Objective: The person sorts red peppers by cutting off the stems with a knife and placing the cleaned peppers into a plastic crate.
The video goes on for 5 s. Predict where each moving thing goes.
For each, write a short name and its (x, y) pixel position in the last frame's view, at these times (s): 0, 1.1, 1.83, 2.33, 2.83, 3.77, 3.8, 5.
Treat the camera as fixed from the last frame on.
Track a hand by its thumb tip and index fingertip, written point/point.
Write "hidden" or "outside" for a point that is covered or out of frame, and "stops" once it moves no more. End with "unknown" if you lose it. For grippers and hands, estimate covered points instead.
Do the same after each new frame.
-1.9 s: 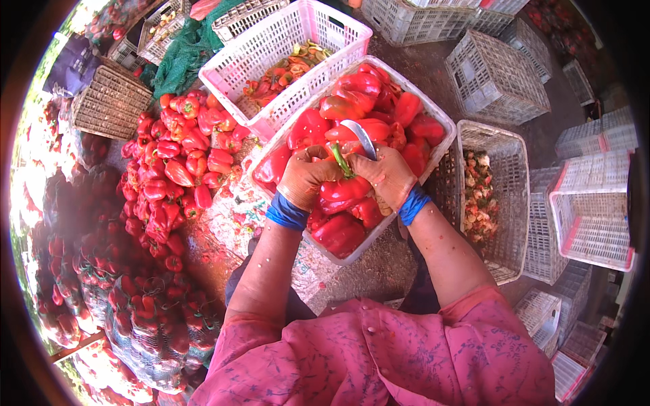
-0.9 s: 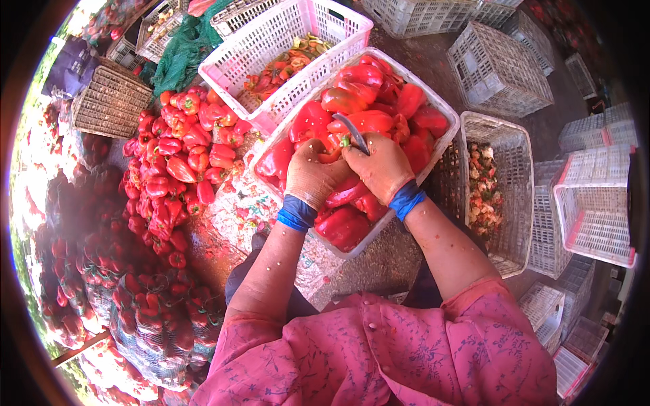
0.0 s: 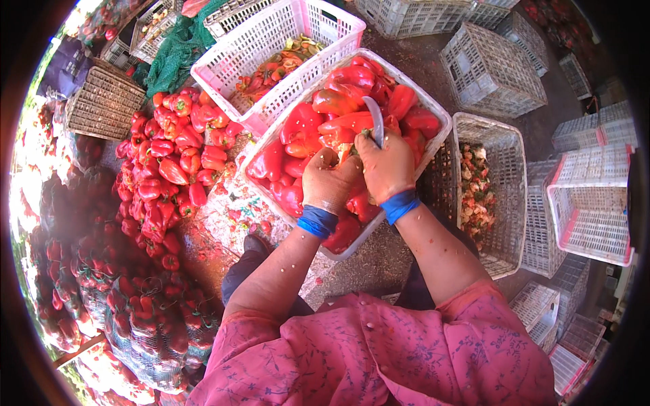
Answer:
curved knife with wooden handle: (379, 140) (383, 150) (372, 138) (381, 141) (357, 147) (417, 134) (427, 134) (387, 115)
red bell pepper: (348, 167) (347, 162) (330, 170) (332, 160) (326, 174) (339, 176) (338, 174) (343, 159)
pepper stem with white core: (362, 138) (361, 151) (345, 152) (353, 134) (321, 150) (387, 119) (400, 118) hidden
left hand: (356, 158)/(343, 160) (357, 159)/(345, 161) (355, 187)/(338, 188) (340, 172)/(320, 167) (341, 157)/(325, 148) (335, 174)/(335, 160) (330, 172)/(329, 157) (356, 177)/(330, 142)
right hand: (361, 135)/(362, 144) (365, 127)/(364, 137) (354, 135)/(354, 149) (372, 112)/(367, 123) (337, 139)/(335, 156) (413, 101)/(395, 113) (425, 101)/(407, 111) (385, 127)/(388, 109)

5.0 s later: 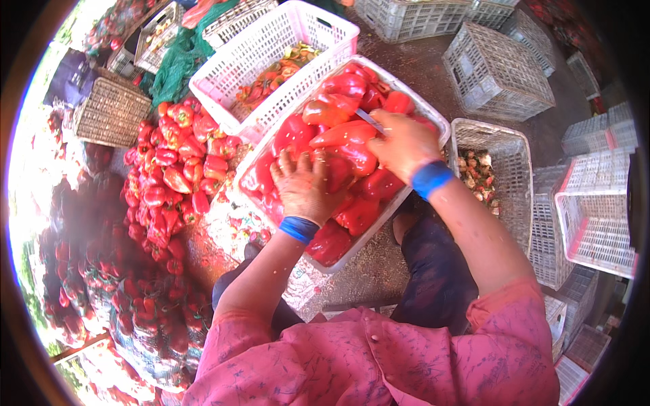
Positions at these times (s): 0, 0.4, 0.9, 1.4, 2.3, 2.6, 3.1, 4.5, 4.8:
curved knife with wooden handle: (377, 125) (350, 129) (369, 112) (438, 112) (424, 110) (422, 116) (431, 95) (446, 134) (526, 243)
red bell pepper: (333, 171) (327, 199) (327, 199) hidden hidden hidden hidden hidden hidden
long orange-red pepper: (397, 105) (397, 105) (397, 105) (424, 117) (413, 121) (411, 122) (418, 119) stops
left hand: (347, 189)/(320, 153) (295, 155)/(284, 147) (292, 146)/(284, 140) (394, 87)/(369, 72) (393, 79)/(381, 79) (391, 81)/(381, 78) (333, 72)/(332, 75) (177, 217)/(179, 216) (208, 285)/(208, 290)
right hand: (374, 138)/(379, 119) (357, 143)/(363, 132) (366, 136)/(373, 122) (425, 120)/(438, 121) (416, 116)/(425, 113) (414, 118)/(429, 119) (415, 102)/(424, 105) (428, 124)/(430, 131) (515, 221)/(524, 225)

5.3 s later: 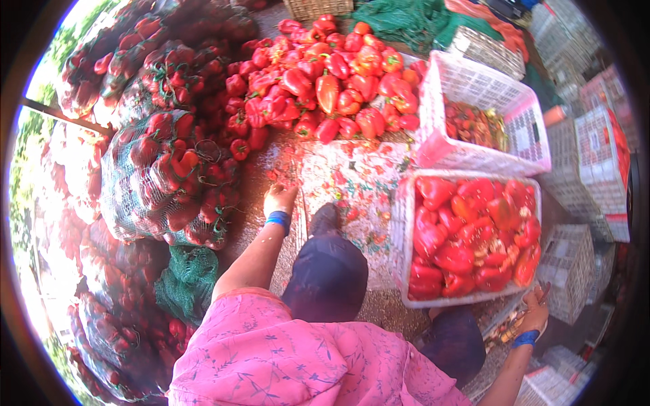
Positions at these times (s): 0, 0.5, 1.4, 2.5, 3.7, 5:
curved knife with wooden handle: (526, 313) (490, 253) (465, 226) (472, 248) (492, 259) (491, 263)
red bell pepper with green stem: hidden hidden hidden (472, 211) (478, 237) (472, 257)
left hand: (292, 189)/(282, 188) (280, 122)/(262, 104) (322, 153)/(308, 142) (478, 231)/(469, 178) (479, 249)/(482, 206) (467, 276)/(478, 235)
right hand: (532, 294)/(535, 289) (491, 220)/(487, 228) (461, 199)/(461, 207) (466, 247)/(458, 255) (477, 252)/(480, 235) (477, 260)/(477, 241)

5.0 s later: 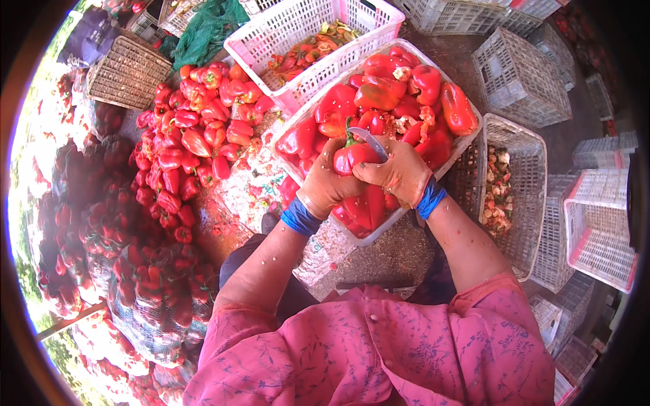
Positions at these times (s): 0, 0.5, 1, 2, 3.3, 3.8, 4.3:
curved knife with wooden handle: (381, 152) (376, 154) (374, 166) (367, 146) (383, 164) (382, 158) (386, 144)
red bell pepper with green stem: (357, 165) (349, 161) (346, 165) (344, 154) (347, 151) (340, 151) (335, 154)
left hand: (368, 184)/(353, 141) (351, 168)/(335, 135) (342, 176)/(334, 139) (357, 159)/(333, 137) (349, 146)/(337, 114) (324, 149)/(322, 122) (314, 156)/(325, 131)
right hand: (355, 166)/(350, 149) (348, 173)/(348, 148) (350, 182)/(348, 151) (347, 156)/(350, 142) (358, 148)/(356, 167) (357, 138)/(349, 145) (360, 144)/(354, 137)

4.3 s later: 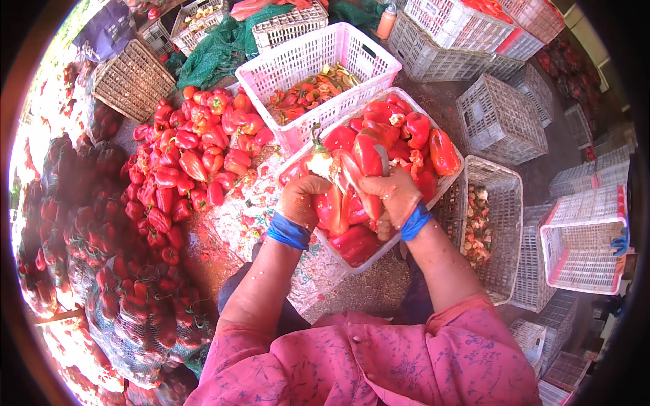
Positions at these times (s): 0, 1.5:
curved knife with wooden handle: (385, 181) (364, 133)
red bell pepper with green stem: (340, 188) (295, 196)
left hand: (321, 188)/(331, 167) (281, 179)/(286, 169)
right hand: (363, 180)/(357, 174) (361, 146)/(373, 111)

